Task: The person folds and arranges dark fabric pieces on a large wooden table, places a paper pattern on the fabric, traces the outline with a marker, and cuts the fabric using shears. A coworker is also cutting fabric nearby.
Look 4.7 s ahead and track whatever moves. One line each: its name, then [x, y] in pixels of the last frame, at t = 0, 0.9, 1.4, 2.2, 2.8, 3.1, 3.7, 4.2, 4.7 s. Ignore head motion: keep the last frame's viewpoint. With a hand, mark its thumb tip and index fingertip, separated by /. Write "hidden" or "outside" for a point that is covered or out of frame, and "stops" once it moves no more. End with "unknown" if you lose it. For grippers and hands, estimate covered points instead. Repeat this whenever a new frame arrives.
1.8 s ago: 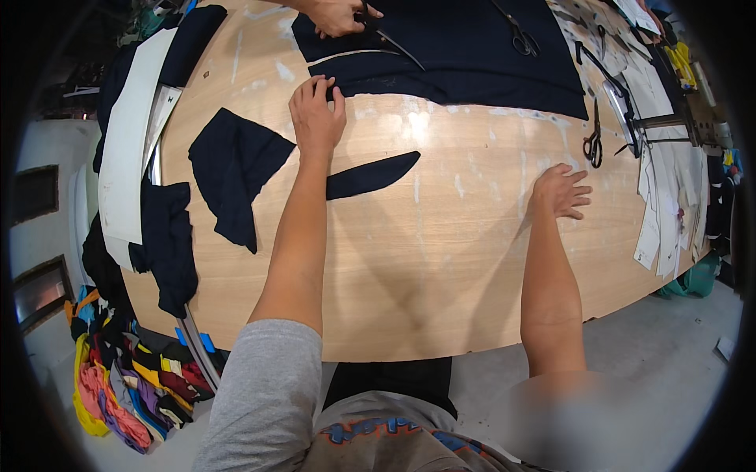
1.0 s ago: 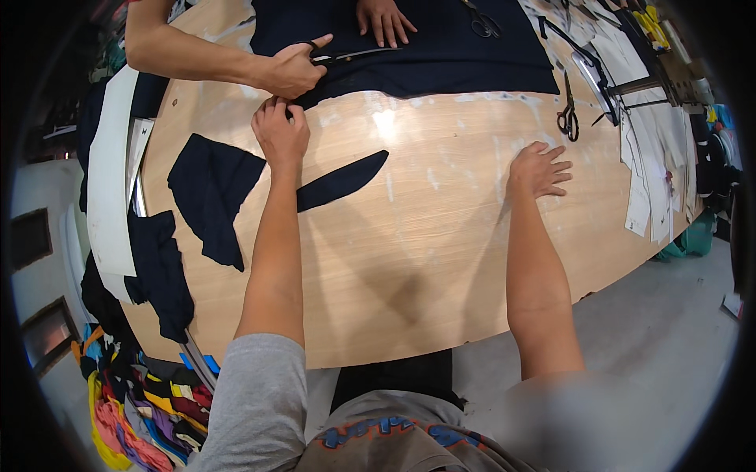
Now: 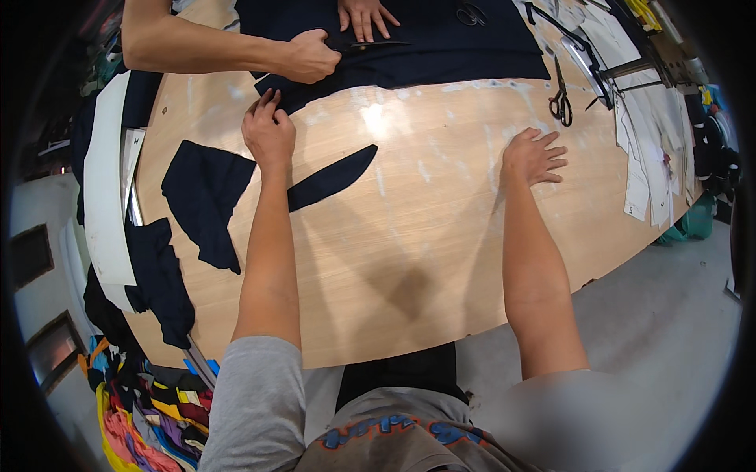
long dark fabric offcut: [396, 72] [412, 68] [414, 63] [419, 63] [416, 66] [418, 67] [419, 66] [417, 66] [409, 69]

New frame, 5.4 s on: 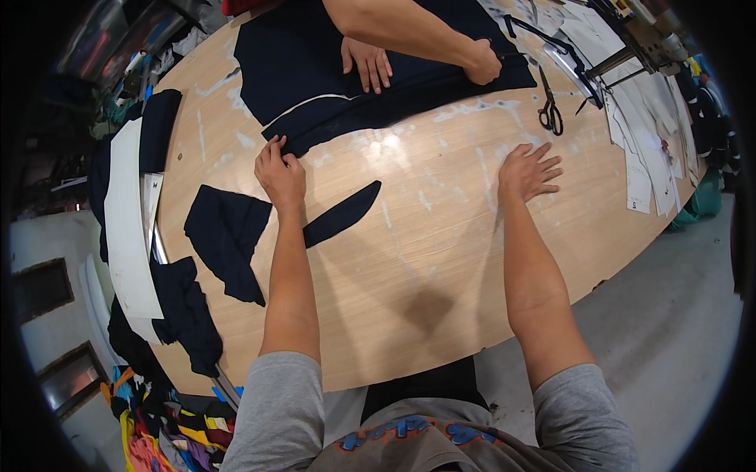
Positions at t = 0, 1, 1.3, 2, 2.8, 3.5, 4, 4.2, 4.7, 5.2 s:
long dark fabric offcut: [396, 103] [395, 105] [398, 104] [413, 153] stops
large dark fabric panel: [325, 57] [325, 57] [325, 57] [325, 57] [325, 57] [370, 57] [365, 59] [371, 52] [377, 37] [365, 33]
left hand: [284, 155]/[283, 139] [281, 157]/[279, 141] [284, 153]/[284, 149] [296, 161]/[294, 160] [279, 97]/[273, 96] [260, 102]/[260, 96] [274, 81]/[269, 86] [277, 65]/[273, 66] [280, 37]/[274, 38] [357, 206]/[344, 192]

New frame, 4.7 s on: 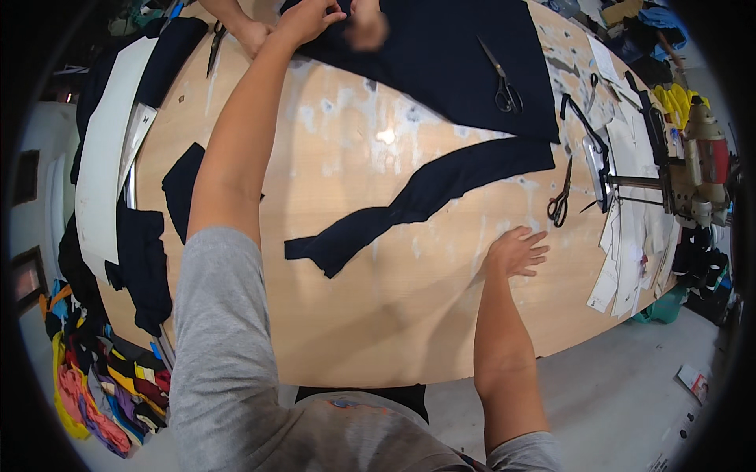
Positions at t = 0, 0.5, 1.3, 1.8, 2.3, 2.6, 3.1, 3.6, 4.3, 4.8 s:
large dark fabric panel: [437, 59] [424, 49] stops
left hand: [339, 13]/[332, 11] [349, 228]/[341, 208] [353, 266]/[348, 245] [352, 264]/[348, 243] unknown

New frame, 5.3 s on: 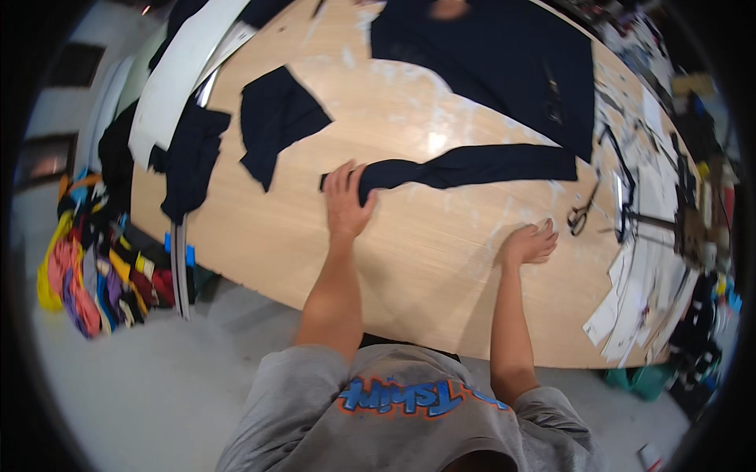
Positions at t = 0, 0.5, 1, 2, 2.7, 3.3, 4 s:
long dark fabric offcut: [458, 166] [413, 145] [305, 112] [501, 220] [455, 310] [377, 328] [385, 354]
angular dark fabric scrap: [278, 118] [278, 118] [278, 118] [469, 232] hidden hidden hidden
left hand: [372, 191]/[363, 165] [378, 190]/[367, 164] [381, 192]/[368, 171] [358, 231]/[366, 226] [422, 304]/[438, 284] [365, 301]/[398, 280] [387, 318]/[406, 309]
right hand: [536, 219]/[555, 219] [396, 184]/[405, 156] [305, 114]/[296, 94] [487, 240]/[516, 237] [477, 307]/[464, 288] [392, 346]/[395, 314] [364, 385]/[384, 338]

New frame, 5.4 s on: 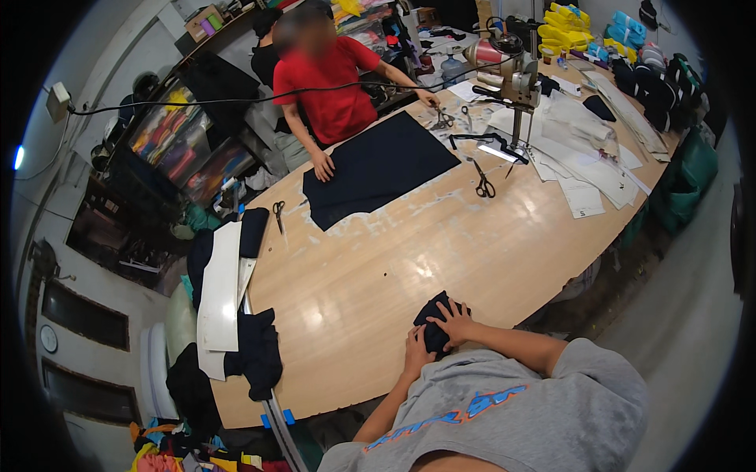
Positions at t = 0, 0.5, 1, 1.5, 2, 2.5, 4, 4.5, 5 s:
long dark fabric offcut: [435, 321] [436, 336] [446, 306] [496, 284] [512, 265] [508, 211] [468, 318] [458, 344] [507, 312]
thin dark fabric strip: [488, 137] [488, 137] [488, 137] [488, 137] [488, 137] [488, 137] [519, 252] [370, 285] [468, 332]
left hand: [437, 352]/[425, 322] [439, 350]/[425, 325] [434, 340]/[428, 340] [433, 344]/[430, 344] [422, 336]/[421, 343] [416, 338]/[416, 352] [451, 317]/[463, 327] [396, 267]/[408, 271] [467, 327]/[479, 348]
right hand: [447, 351]/[429, 318] [444, 341]/[432, 323] [457, 311]/[458, 288] [495, 293]/[513, 272] [512, 279]/[528, 259] [503, 223]/[516, 192] [465, 322]/[466, 314] [453, 360]/[451, 339] [526, 297]/[504, 299]

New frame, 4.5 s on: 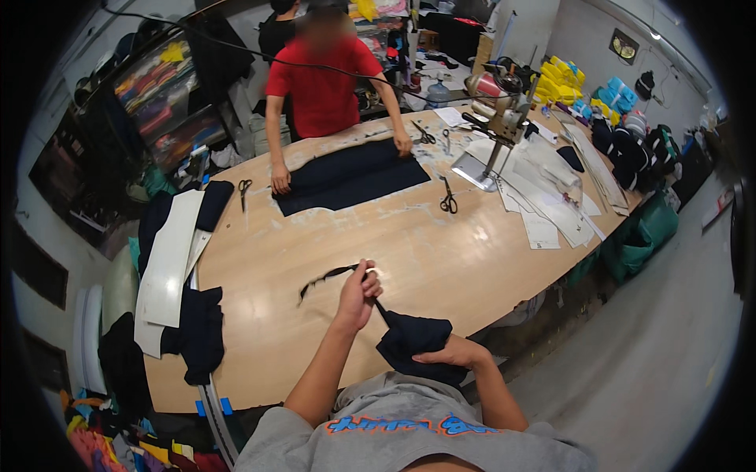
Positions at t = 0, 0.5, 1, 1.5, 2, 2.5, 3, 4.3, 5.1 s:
long dark fabric offcut: [418, 343] [470, 315] [487, 340] [443, 349] [425, 340] [401, 341] [414, 336] [441, 338] [438, 329]
thin dark fabric strip: [343, 271] [437, 328] [450, 335] [423, 319] [388, 327] [366, 323] [388, 318] hidden hidden
left hand: [365, 261]/[376, 267] [434, 324]/[443, 346] [445, 325]/[454, 338] [436, 313]/[441, 328] [405, 319]/[409, 330] [376, 306]/[384, 330] [395, 325]/[406, 318] [424, 375]/[427, 341] [422, 376]/[431, 336]
right hand: [414, 358]/[409, 339] [487, 305]/[466, 306] [514, 335]/[475, 330] [436, 358]/[436, 336] [420, 347]/[429, 324] [404, 353]/[412, 328] [413, 343]/[418, 325] [445, 337]/[437, 332] [444, 332]/[432, 324]

